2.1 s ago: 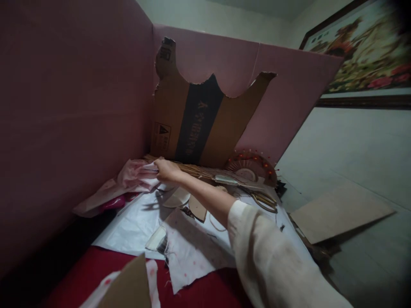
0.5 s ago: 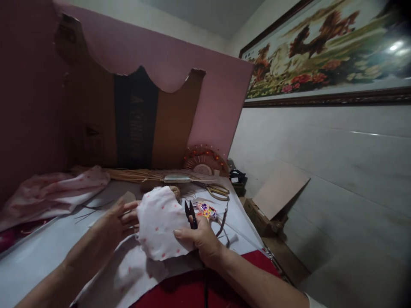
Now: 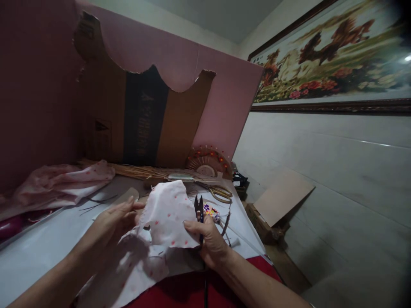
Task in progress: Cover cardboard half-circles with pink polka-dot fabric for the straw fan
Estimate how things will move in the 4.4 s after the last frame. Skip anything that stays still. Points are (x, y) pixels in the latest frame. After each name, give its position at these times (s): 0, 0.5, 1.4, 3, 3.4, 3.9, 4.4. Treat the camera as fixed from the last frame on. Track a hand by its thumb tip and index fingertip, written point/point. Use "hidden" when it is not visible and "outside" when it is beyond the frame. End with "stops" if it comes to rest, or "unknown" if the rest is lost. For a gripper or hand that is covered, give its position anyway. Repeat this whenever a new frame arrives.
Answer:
small pink polka-dot fabric piece: (170, 216) (170, 214) (173, 215) (165, 246) (163, 247) (160, 246) (158, 229)
small thread snips: (200, 212) (199, 211) (200, 210) (200, 209) (202, 212) (202, 212) (208, 217)
left hand: (141, 202)/(147, 207) (124, 196)/(147, 199) (140, 212)/(138, 205) (154, 216)/(147, 202) (156, 215)/(150, 202) (144, 207)/(141, 193) (131, 202)/(135, 193)
right hand: (184, 224)/(179, 215) (186, 221)/(182, 212) (185, 221)/(186, 214) (199, 202)/(188, 223) (181, 221)/(182, 217) (184, 222)/(185, 222) (190, 216)/(186, 216)

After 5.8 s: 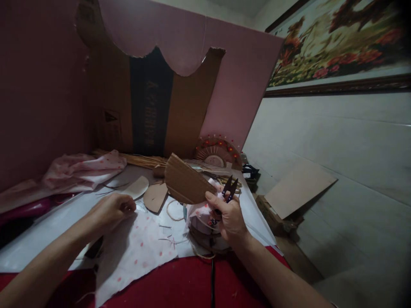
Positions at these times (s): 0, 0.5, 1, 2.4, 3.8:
cardboard half-circle: (186, 182) (184, 186) (141, 259) (194, 200) (194, 200)
small pink polka-dot fabric piece: (200, 216) (199, 216) (192, 254) (152, 208) (201, 214)
jagged pink polka-dot fabric piece: hidden (137, 246) hidden (130, 259) (130, 259)
small thread snips: (228, 192) (226, 193) (207, 213) (183, 203) (227, 189)
right hand: (206, 191)/(209, 186) (204, 195)/(207, 191) (186, 236)/(181, 219) (159, 215)/(165, 216) (210, 199)/(208, 194)

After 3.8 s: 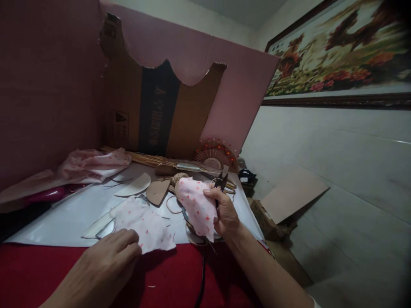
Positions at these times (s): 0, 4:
jagged pink polka-dot fabric piece: (146, 226) (133, 252)
small thread snips: (220, 184) (168, 216)
left hand: (136, 253)/(132, 269) (113, 218)/(115, 218)
right hand: (205, 192)/(204, 188) (161, 234)/(166, 228)

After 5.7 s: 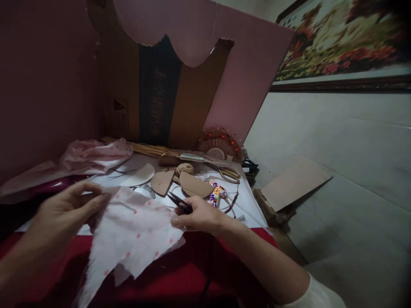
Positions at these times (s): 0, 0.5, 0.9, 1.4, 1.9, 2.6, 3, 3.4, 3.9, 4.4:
jagged pink polka-dot fabric piece: (134, 233) (138, 237) (137, 236) (142, 236) (142, 236) (143, 236) (151, 235) (144, 236) (148, 236) (148, 236)
small thread snips: (180, 204) (174, 216) (174, 215) (178, 216) (180, 211) (176, 222) (187, 219) (162, 261) (161, 266) (169, 271)
right hand: (169, 228)/(180, 220) (170, 239)/(175, 233) (170, 237)/(172, 233) (177, 232)/(176, 230) (176, 224)/(177, 224) (180, 234)/(182, 239) (182, 222)/(175, 225) (170, 259)/(168, 249) (171, 256)/(171, 249) (177, 267)/(179, 257)

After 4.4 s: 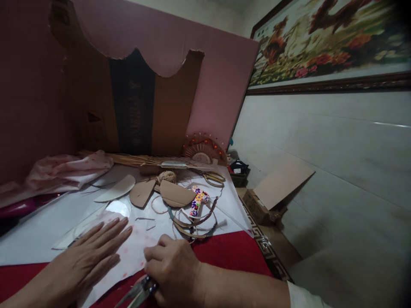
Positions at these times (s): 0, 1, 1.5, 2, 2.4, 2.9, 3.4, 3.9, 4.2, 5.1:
cardboard half-circle: (177, 194) (160, 195) (134, 246) (127, 254) (128, 255) (129, 254) (119, 248) (117, 248) (114, 248) (118, 241)
jagged pink polka-dot fabric piece: (125, 255) (125, 255) (125, 255) (125, 255) (83, 271) (110, 271) stops
small thread snips: (140, 293) (170, 187) (129, 220) (123, 235) (120, 240) (122, 241) (114, 234) (111, 224) (128, 214) (149, 213)
left hand: (115, 253)/(132, 229) (113, 272)/(133, 246) unknown
right hand: (149, 287)/(153, 276) (163, 195)/(166, 195) (134, 239)/(136, 233) (130, 247)/(135, 238) (132, 247)/(135, 238) (130, 250)/(136, 239) (118, 244)/(127, 230) (116, 245)/(121, 233) (131, 226)/(133, 226) (158, 217)/(161, 212)

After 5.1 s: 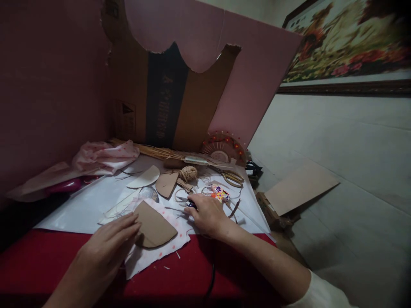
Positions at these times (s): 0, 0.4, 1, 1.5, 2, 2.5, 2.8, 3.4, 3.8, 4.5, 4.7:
jagged pink polka-dot fabric piece: (153, 252) (153, 252) (153, 252) (153, 252) (153, 252) (153, 252) (153, 252) (153, 252) (140, 249) stops
small thread snips: (187, 204) (185, 195) (200, 202) stops
gold-handled scissors: (229, 176) (229, 176) (231, 173) (230, 177) (282, 190) (174, 202) (166, 210) stops
left hand: (133, 241)/(140, 226) (159, 238)/(164, 226) (155, 244)/(162, 223) (160, 240)/(164, 225) (160, 240)/(164, 225) (128, 225)/(126, 219) (114, 242)/(115, 230) (117, 220)/(117, 214) (131, 216)/(122, 220) (139, 206)/(129, 206) (140, 209)/(129, 211)
right hand: (187, 208)/(187, 203) (186, 199)/(186, 198) (234, 169)/(233, 173) (242, 186)/(234, 175) (283, 204)/(273, 198) (186, 216)/(183, 206) (169, 231)/(175, 214) (163, 229)/(169, 210) (168, 224)/(169, 212) (172, 223)/(170, 212) (171, 223)/(170, 213)

